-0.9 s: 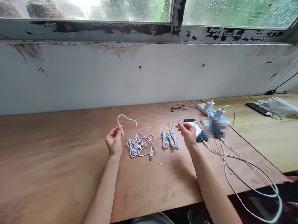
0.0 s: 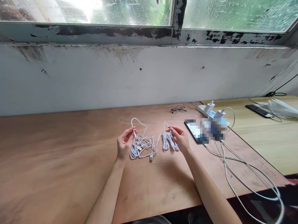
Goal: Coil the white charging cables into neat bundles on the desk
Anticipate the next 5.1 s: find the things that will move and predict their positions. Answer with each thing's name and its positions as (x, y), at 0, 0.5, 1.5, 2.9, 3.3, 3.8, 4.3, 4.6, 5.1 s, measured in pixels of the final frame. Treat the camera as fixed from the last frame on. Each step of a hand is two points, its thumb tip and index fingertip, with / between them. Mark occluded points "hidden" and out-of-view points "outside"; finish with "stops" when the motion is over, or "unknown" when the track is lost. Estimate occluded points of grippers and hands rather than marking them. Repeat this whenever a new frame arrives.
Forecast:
white charging cable: (144, 129) (148, 133) (151, 135) (152, 136) (152, 136) (153, 136) (152, 130) (153, 130) (152, 133)
left hand: (135, 133)/(135, 128) (138, 136)/(139, 134) (143, 138)/(142, 138) (143, 137)/(142, 139) (141, 137)/(141, 137) (143, 137)/(143, 137) (142, 136)/(141, 132) (138, 136)/(144, 133) (145, 138)/(146, 134)
right hand: (172, 129)/(168, 128) (168, 132)/(167, 130) (168, 132)/(166, 131) (169, 132)/(165, 132) (169, 132)/(165, 132) (169, 132)/(166, 131) (170, 133)/(164, 130) (168, 134)/(167, 131) (163, 136)/(163, 136)

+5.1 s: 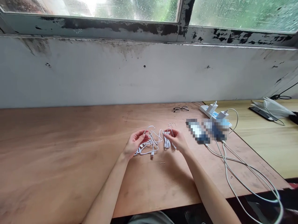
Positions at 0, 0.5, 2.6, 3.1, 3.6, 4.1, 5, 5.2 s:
white charging cable: (154, 131) (153, 135) (133, 133) (138, 133) (138, 134) (142, 135) (154, 135) (156, 141)
left hand: (146, 135)/(148, 131) (150, 141)/(150, 140) (122, 130)/(121, 133) (128, 130)/(128, 131) (127, 130)/(127, 132) (133, 132)/(132, 134) (149, 136)/(148, 137) (153, 139)/(153, 139)
right hand: (165, 134)/(165, 134) (173, 127)/(172, 132) (173, 134)/(174, 135) (173, 126)/(173, 130) (165, 134)/(167, 133) (166, 130)/(167, 135) (161, 135)/(162, 136) (155, 146)/(158, 150)

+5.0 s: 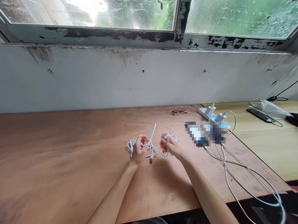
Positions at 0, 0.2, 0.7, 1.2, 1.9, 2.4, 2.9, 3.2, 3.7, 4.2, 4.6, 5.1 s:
white charging cable: (154, 138) (155, 144) (170, 142) (173, 145) (166, 142) (166, 143) (164, 142) (158, 143) (152, 141) stops
left hand: (148, 140)/(148, 141) (153, 142)/(152, 142) (151, 141)/(151, 149) (154, 145)/(150, 149) (156, 142)/(155, 146) (161, 149)/(164, 146) (160, 149)/(163, 146) (159, 149)/(162, 145) (154, 144)/(155, 144) (153, 144)/(155, 142) (153, 143)/(154, 146) (154, 144)/(154, 147)
right hand: (161, 138)/(161, 139) (154, 150)/(157, 154) (172, 130)/(166, 133) (171, 133)/(173, 139) (159, 138)/(163, 145) (159, 139)/(159, 144) (159, 139)/(160, 141) (152, 142)/(153, 141) (175, 125)/(174, 124) (174, 127)/(173, 129) (174, 127)/(174, 129) (170, 131)/(168, 131)

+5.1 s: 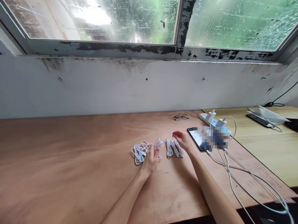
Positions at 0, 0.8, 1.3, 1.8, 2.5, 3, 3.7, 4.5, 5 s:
white charging cable: (158, 145) (158, 144) (157, 146) (158, 145) (155, 144) (158, 149) (155, 146) (150, 142) (151, 141)
thin white twist tie: (173, 135) (170, 139) (158, 147) (157, 149) (155, 150) (157, 152) (158, 148) (159, 143) (160, 141)
right hand: (174, 135)/(172, 136) (170, 138)/(170, 138) (161, 150)/(155, 149) (160, 150)/(160, 137) (157, 150)/(160, 136) (157, 153)/(154, 151) (160, 147)/(159, 152) (158, 143)/(157, 145) (161, 141)/(160, 142)

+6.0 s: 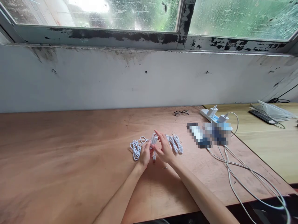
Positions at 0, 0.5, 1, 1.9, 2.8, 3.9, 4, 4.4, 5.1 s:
right hand: (153, 145)/(154, 132) (151, 150)/(155, 149) (154, 146)/(156, 150) (156, 143)/(156, 149) (156, 142)/(156, 148) (156, 145)/(156, 150) (156, 144)/(157, 150) stops

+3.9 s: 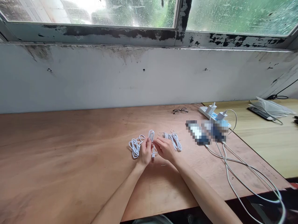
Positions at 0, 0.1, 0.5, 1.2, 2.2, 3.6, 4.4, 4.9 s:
white charging cable: (151, 137) (152, 137) (154, 139) (152, 137) (157, 139) (162, 142) (162, 144) (167, 141)
tangled white charging cable: (137, 146) (137, 146) (137, 146) (137, 146) (137, 146) (137, 146) (142, 146) (145, 143)
thin white twist tie: (153, 142) (153, 141) (154, 143) (153, 142) (156, 143) (162, 142) (162, 144) (167, 141)
left hand: (151, 138)/(151, 146) (152, 139)/(152, 145) (154, 142)/(154, 145) (152, 140)/(153, 145) (156, 143)/(155, 146) (151, 143)/(153, 143) (151, 145)/(150, 146) (149, 139)/(149, 141)
right hand: (155, 144)/(155, 148) (154, 142)/(155, 148) (153, 141)/(157, 148) (154, 142)/(157, 147) (156, 140)/(159, 148) (164, 140)/(165, 144) (160, 139)/(159, 141) (151, 144)/(151, 137)

